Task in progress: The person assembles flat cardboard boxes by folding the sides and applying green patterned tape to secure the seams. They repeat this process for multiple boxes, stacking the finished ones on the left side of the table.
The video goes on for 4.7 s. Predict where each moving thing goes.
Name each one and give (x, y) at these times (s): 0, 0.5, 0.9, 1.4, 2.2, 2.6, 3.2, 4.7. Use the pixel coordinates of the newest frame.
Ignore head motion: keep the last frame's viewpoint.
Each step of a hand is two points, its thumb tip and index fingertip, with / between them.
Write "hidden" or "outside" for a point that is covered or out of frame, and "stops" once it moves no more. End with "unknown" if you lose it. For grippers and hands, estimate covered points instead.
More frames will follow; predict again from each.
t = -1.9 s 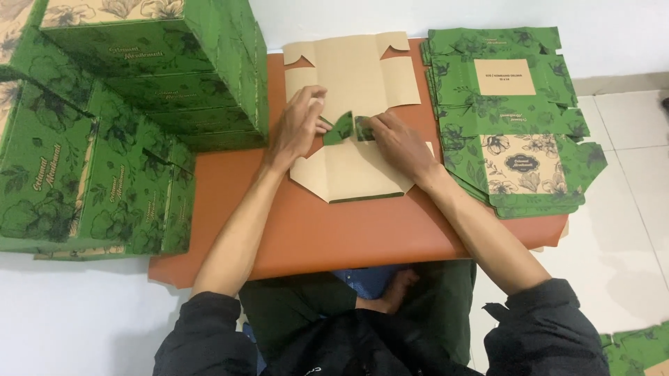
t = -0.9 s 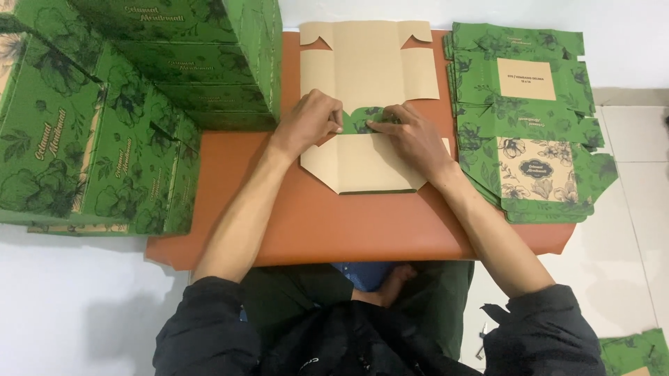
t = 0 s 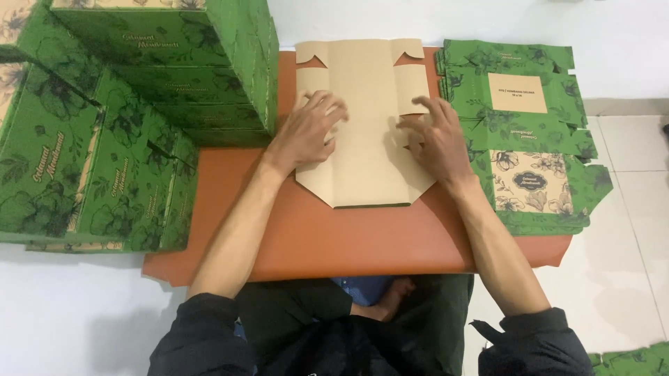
green and tan cardboard box: (366, 123) (368, 119) (371, 108) (395, 96) (368, 111) (368, 112) (365, 120) (372, 123)
left hand: (330, 140)/(342, 124) (352, 198)/(351, 195) (351, 110)/(348, 110) (360, 123)/(328, 59) (350, 126)/(349, 97) (363, 139)/(350, 100) (346, 128)/(343, 103) (370, 153)/(373, 118)
right hand: (414, 135)/(403, 126) (417, 147)/(402, 146) (419, 133)/(419, 125) (450, 101)/(448, 105) (383, 133)/(378, 109) (369, 148)/(377, 112) (384, 137)/(377, 126) (371, 161)/(375, 121)

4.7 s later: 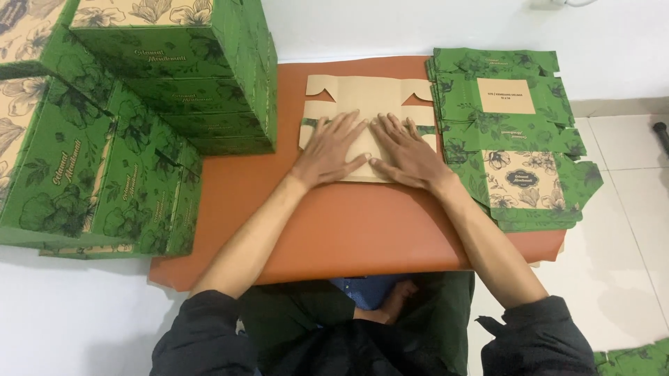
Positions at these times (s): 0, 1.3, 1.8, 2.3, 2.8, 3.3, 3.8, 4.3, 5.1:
green and tan cardboard box: (368, 127) (361, 137) (353, 177) (358, 161) (361, 132) (361, 124) (360, 117) stops
left hand: (367, 156)/(368, 123) (370, 158)/(358, 132) (369, 177)/(369, 150) (334, 155)/(368, 130) (335, 129)/(332, 116) (349, 155)/(349, 129) (345, 143)/(344, 121) (342, 146)/(342, 127) (334, 125)/(323, 123)
right hand: (369, 163)/(370, 126) (383, 142)/(379, 140) (376, 165)/(369, 135) (375, 164)/(394, 116) (379, 161)/(391, 128) (410, 136)/(422, 138) (414, 115)/(410, 117) (384, 155)/(385, 152) (368, 171)/(380, 165)

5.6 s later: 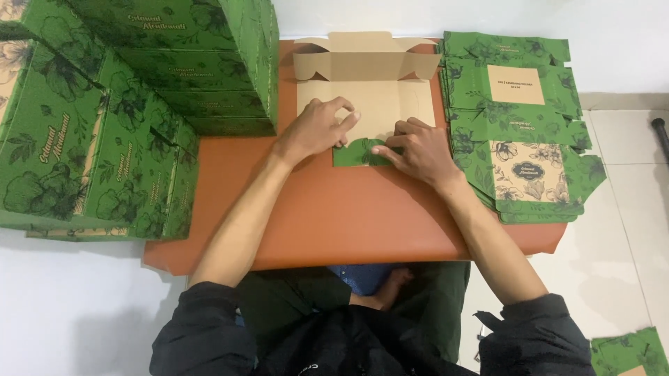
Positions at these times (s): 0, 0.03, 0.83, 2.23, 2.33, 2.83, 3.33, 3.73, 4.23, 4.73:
left hand: (355, 115)/(353, 114) (355, 119)/(352, 115) (330, 168)/(330, 163) (356, 131)/(347, 133) (359, 126)/(352, 122) (367, 131)/(369, 94) (368, 134)/(368, 101) (366, 145)/(348, 159) (368, 170)/(377, 140) (369, 168)/(376, 139)
right hand: (372, 148)/(390, 152) (371, 148)/(389, 152) (365, 153)/(384, 151) (392, 134)/(397, 131) (391, 131)/(392, 119) (368, 138)/(373, 104) (365, 142)/(370, 109) (474, 102)/(448, 116) (410, 117)/(416, 100) (414, 98)/(420, 93)

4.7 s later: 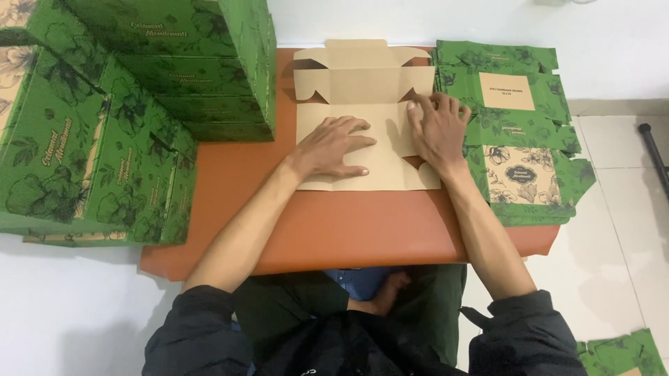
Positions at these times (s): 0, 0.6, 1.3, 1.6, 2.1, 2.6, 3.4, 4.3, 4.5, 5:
left hand: (367, 173)/(373, 145) (366, 174)/(374, 144) (365, 174)/(374, 145) (365, 173)/(374, 145) (365, 173)/(375, 144) (365, 174)/(375, 145) (366, 174)/(375, 146) (368, 173)/(372, 136) (367, 174)/(370, 137) (327, 114)/(322, 101)
right hand: (410, 105)/(415, 100) (439, 99)/(439, 81) (437, 95)/(435, 84) (437, 99)/(443, 85) (428, 97)/(429, 86) (427, 116)/(436, 87) (423, 110)/(427, 87) (391, 137)/(390, 116) (394, 151)/(390, 120) (378, 142)/(380, 130)

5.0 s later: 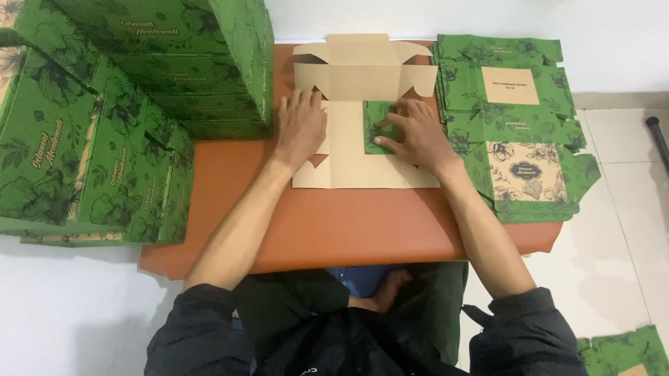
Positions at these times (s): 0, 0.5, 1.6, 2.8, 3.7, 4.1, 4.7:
green and tan cardboard box: (364, 112) (364, 114) (364, 115) (364, 130) (403, 91) (403, 93) (405, 86)
left hand: (324, 112)/(320, 99) (312, 77)/(314, 70) (335, 135)/(330, 136) (306, 144)/(335, 91) (348, 170)/(362, 137) (340, 170)/(361, 133) (360, 119)/(367, 105)
right hand: (376, 140)/(378, 127) (373, 142)/(378, 124) (361, 146)/(359, 127) (418, 96)/(410, 80) (477, 100)/(506, 56) (406, 121)/(406, 117) (384, 121)/(378, 114)

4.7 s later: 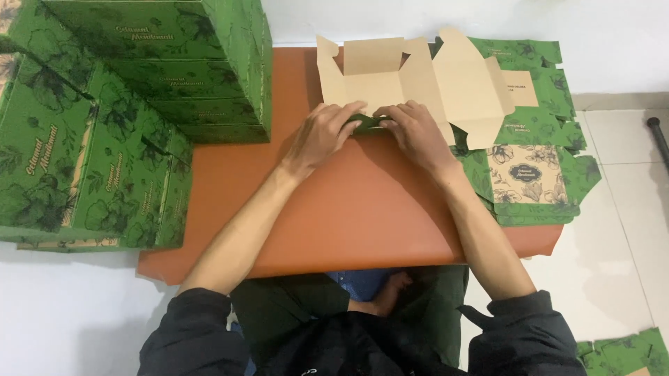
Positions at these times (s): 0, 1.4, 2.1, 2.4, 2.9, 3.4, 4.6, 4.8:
green and tan cardboard box: (402, 88) (399, 89) (392, 87) (399, 89) (391, 90) (388, 89) (370, 111) (373, 111)
left hand: (358, 121)/(365, 107) (367, 130)/(355, 126) (349, 122)/(352, 111) (351, 126)/(354, 113) (358, 132)/(360, 116) (361, 135)/(362, 120) (354, 134)/(355, 127) (334, 133)/(361, 118)
right hand: (382, 123)/(376, 116) (376, 127)/(372, 122) (418, 161)/(408, 121) (403, 122)/(407, 117) (382, 125)/(388, 118) (376, 137)/(387, 125) (427, 122)/(415, 103) (438, 106)/(421, 91)

